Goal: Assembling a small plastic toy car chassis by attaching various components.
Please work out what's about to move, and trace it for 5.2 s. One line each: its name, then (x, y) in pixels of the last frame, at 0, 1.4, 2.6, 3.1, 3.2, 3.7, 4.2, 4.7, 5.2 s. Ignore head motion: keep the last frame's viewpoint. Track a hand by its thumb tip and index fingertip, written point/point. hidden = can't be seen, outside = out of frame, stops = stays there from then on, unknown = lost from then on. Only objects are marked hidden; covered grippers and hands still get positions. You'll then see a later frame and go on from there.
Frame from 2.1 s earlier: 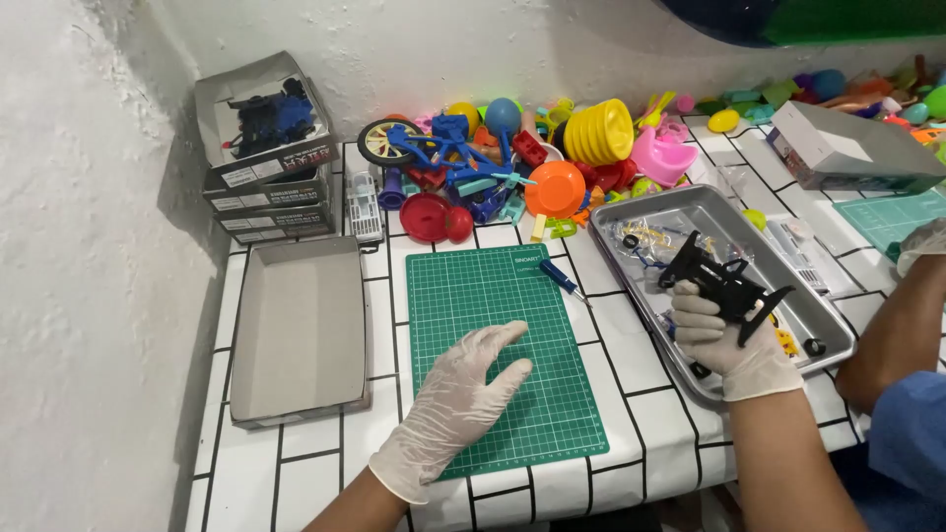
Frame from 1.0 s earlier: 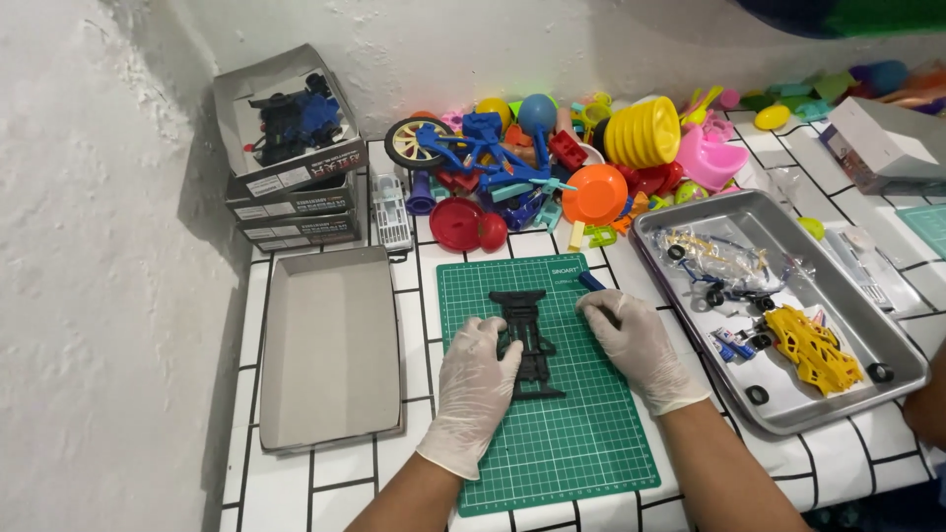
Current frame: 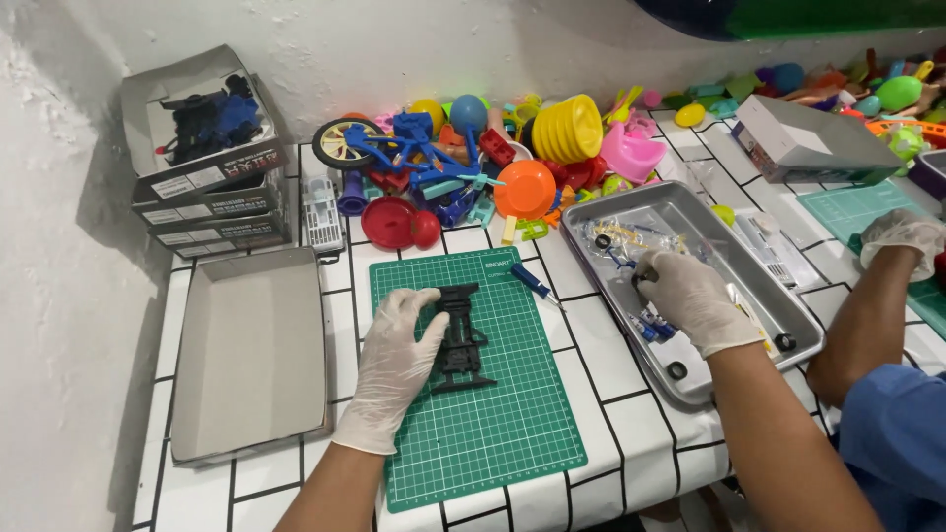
small black wheel: (643, 276) (635, 312) (447, 282) (450, 286) (451, 287) (452, 289) (448, 285) (455, 289) (456, 291)
left hand: (444, 315)/(437, 297) (439, 326)/(442, 301) (450, 288)/(443, 271) (448, 289)/(446, 271) (448, 289)/(446, 271) (449, 291)/(443, 276) (462, 294)/(451, 273) (456, 298)/(431, 252) (458, 298)/(432, 254)
right hand: (644, 286)/(639, 277) (644, 315)/(630, 300) (450, 302)/(454, 266) (449, 302)/(457, 273) (448, 301)/(456, 274) (447, 304)/(454, 278) (447, 306)/(455, 275) (461, 302)/(462, 278) (461, 302)/(460, 282)

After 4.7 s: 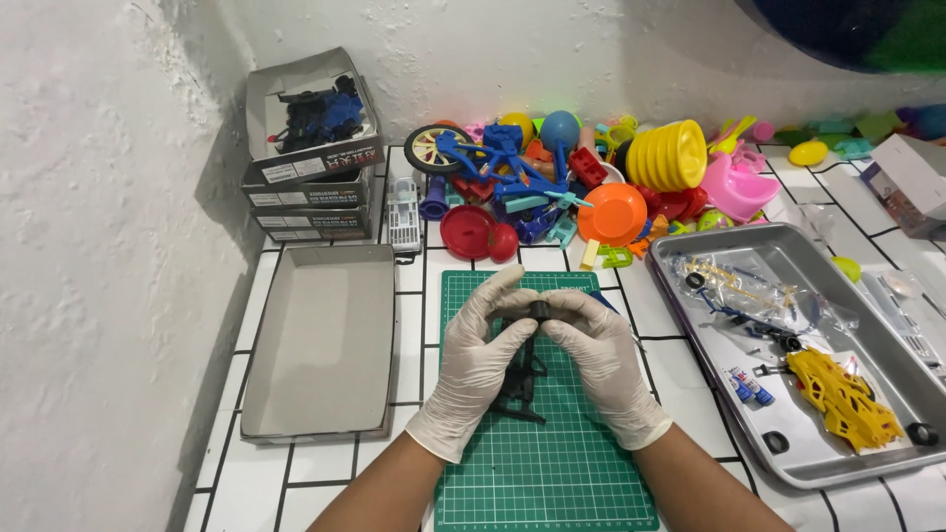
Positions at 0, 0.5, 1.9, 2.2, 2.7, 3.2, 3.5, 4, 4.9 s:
small black wheel: (540, 310) (540, 313) (541, 313) (541, 314) (545, 311) (539, 306) (546, 308) (569, 332) (574, 338)
left hand: (540, 320)/(520, 268) (542, 321)/(520, 271) (537, 317)/(520, 262) (540, 318)/(519, 263) (542, 319)/(519, 260) (533, 313)/(510, 260) (544, 317)/(523, 264) (532, 349)/(528, 303) (539, 327)/(532, 286)
right hand: (542, 324)/(545, 299) (542, 325)/(542, 303) (550, 318)/(552, 291) (544, 322)/(544, 301) (546, 315)/(544, 299) (555, 309)/(545, 296) (547, 313)/(549, 291) (573, 334)/(562, 322) (772, 343)/(739, 335)

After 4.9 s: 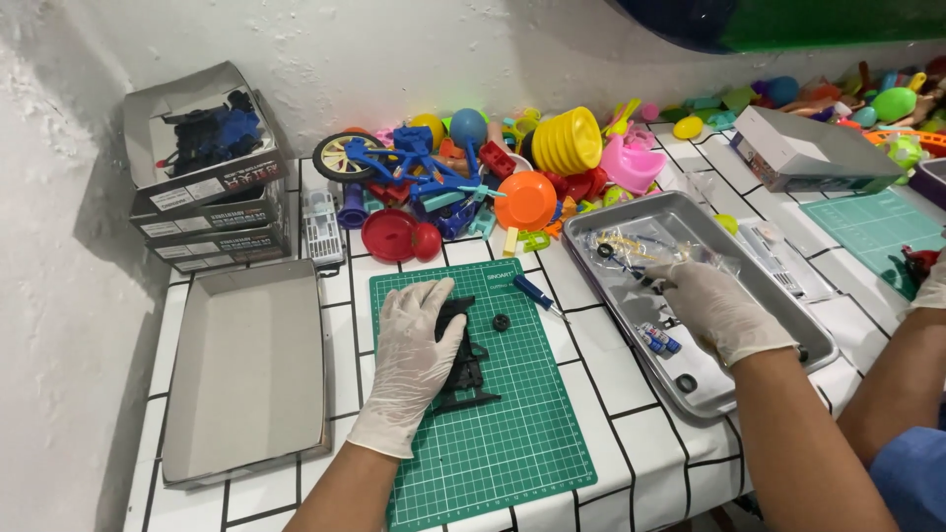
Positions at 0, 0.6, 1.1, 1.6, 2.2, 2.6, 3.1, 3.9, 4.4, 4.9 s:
small black wheel: (605, 250) (605, 250) (605, 250) (592, 243) (492, 279) (432, 286) (443, 286) (446, 297) stops
left hand: (464, 317)/(452, 279) (467, 318)/(457, 282) (468, 312)/(455, 278) (470, 312)/(453, 279) (476, 314)/(444, 258) (449, 297)/(434, 263) (450, 298)/(441, 267) (463, 309)/(453, 273) (461, 303)/(454, 274) (453, 306)/(446, 273)
right hand: (666, 297)/(641, 295) (647, 287)/(641, 284) (618, 260)/(616, 230) (596, 259)/(592, 250) (508, 288)/(502, 256) (454, 295)/(451, 270) (458, 297)/(461, 275) (453, 309)/(455, 283) stops

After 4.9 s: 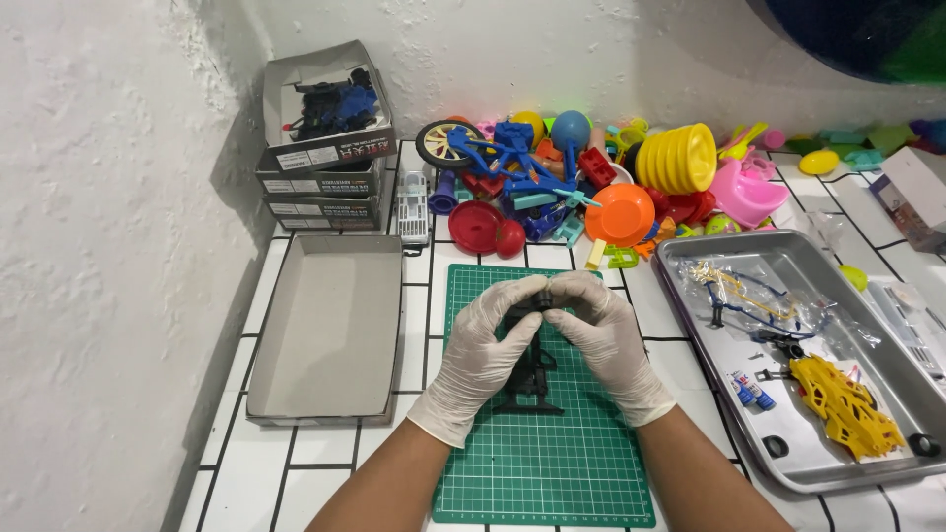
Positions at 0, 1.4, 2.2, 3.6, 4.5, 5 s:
small black wheel: (542, 299) (546, 303) (588, 300) (586, 322) stops
small black wheel: (774, 445) (774, 445) (774, 445) (774, 445) (785, 445) (776, 400)
left hand: (542, 312)/(542, 278) (542, 308)/(545, 286) (538, 308)/(524, 259) (529, 303)/(525, 266) (533, 306)/(531, 273) (536, 310)/(532, 273)
right hand: (539, 315)/(546, 291) (542, 313)/(547, 300) (592, 302)/(590, 283) (798, 345)/(791, 343) (786, 457)/(763, 433) (776, 410)/(767, 388)

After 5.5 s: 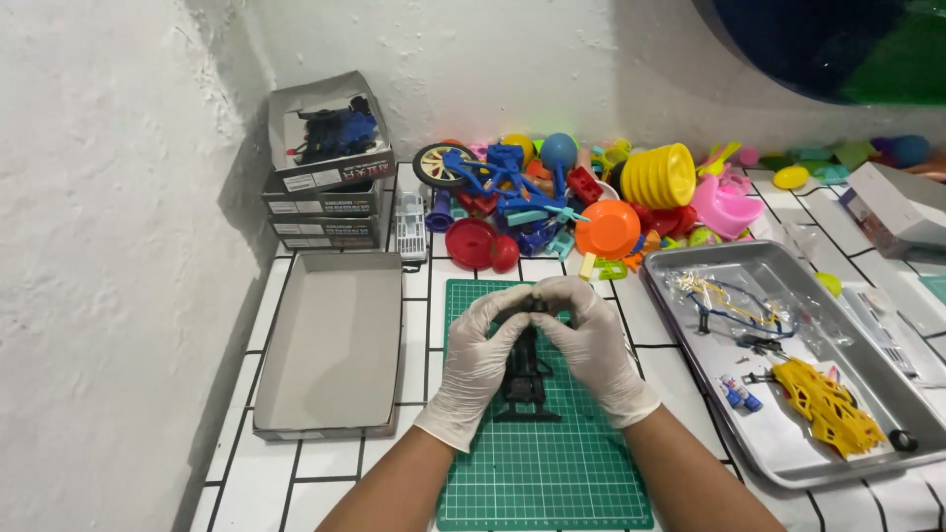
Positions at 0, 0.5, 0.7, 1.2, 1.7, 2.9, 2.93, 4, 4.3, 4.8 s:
left hand: (534, 315)/(529, 287) (535, 312)/(531, 289) (529, 309)/(527, 287) (528, 312)/(528, 287) (542, 320)/(539, 291) (537, 320)/(540, 301) stops
right hand: (523, 316)/(532, 293) (534, 318)/(539, 291) (531, 320)/(541, 301) (531, 319)/(541, 304) (534, 318)/(542, 293) (532, 331)/(540, 316) (531, 331)/(540, 316) (534, 329)/(543, 316) (540, 326)/(547, 308) (544, 322)/(550, 310)

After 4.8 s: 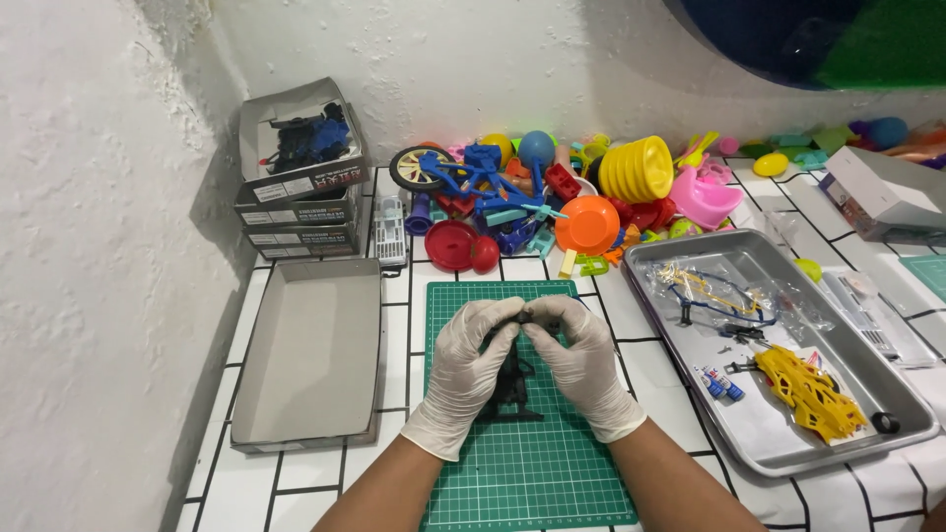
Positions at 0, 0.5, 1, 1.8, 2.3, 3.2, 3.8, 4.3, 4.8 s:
small black wheel: (523, 316) (569, 306) (567, 326) (581, 330) stops
yellow toy car body shell: (809, 393) (809, 393) (809, 393) (791, 373) (830, 356) (848, 330) (716, 301) (708, 337) (708, 337)
red and white sticker sheet: hidden hidden hidden hidden hidden hidden (753, 347) (744, 325) (744, 325)
left hand: (515, 322)/(519, 302) (501, 313)/(493, 271) (501, 314)/(498, 278) (514, 322)/(508, 281) stops
right hand: (522, 322)/(528, 310) (568, 315)/(567, 294) (571, 330)/(559, 315) (774, 409)/(807, 342) (821, 383)/(820, 336) (833, 340)/(845, 314) (712, 312)/(734, 262) (795, 367)/(770, 349) (889, 409)/(895, 400)

